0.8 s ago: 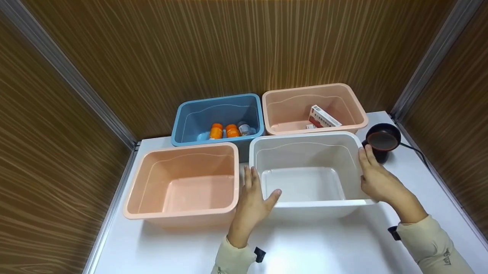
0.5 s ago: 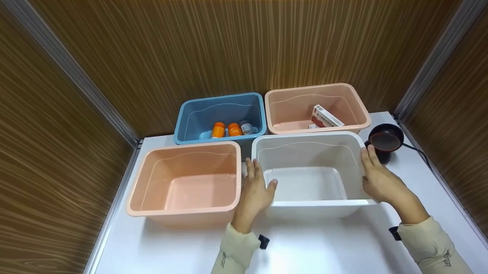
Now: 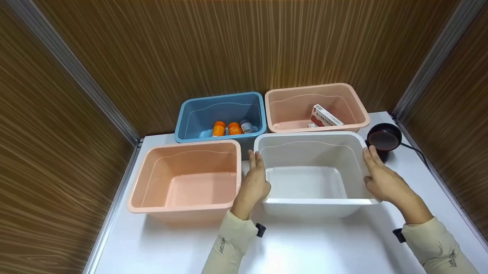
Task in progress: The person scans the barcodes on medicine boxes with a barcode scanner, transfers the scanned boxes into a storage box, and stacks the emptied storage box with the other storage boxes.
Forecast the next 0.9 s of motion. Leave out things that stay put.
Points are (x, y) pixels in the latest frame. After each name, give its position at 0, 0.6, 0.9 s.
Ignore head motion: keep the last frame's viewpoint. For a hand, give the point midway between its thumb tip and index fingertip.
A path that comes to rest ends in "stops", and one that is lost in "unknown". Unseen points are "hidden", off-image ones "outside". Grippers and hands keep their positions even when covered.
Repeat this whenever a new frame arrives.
left hand: (265, 164) (260, 164) (253, 159)
right hand: (368, 160) (381, 161) (384, 151)

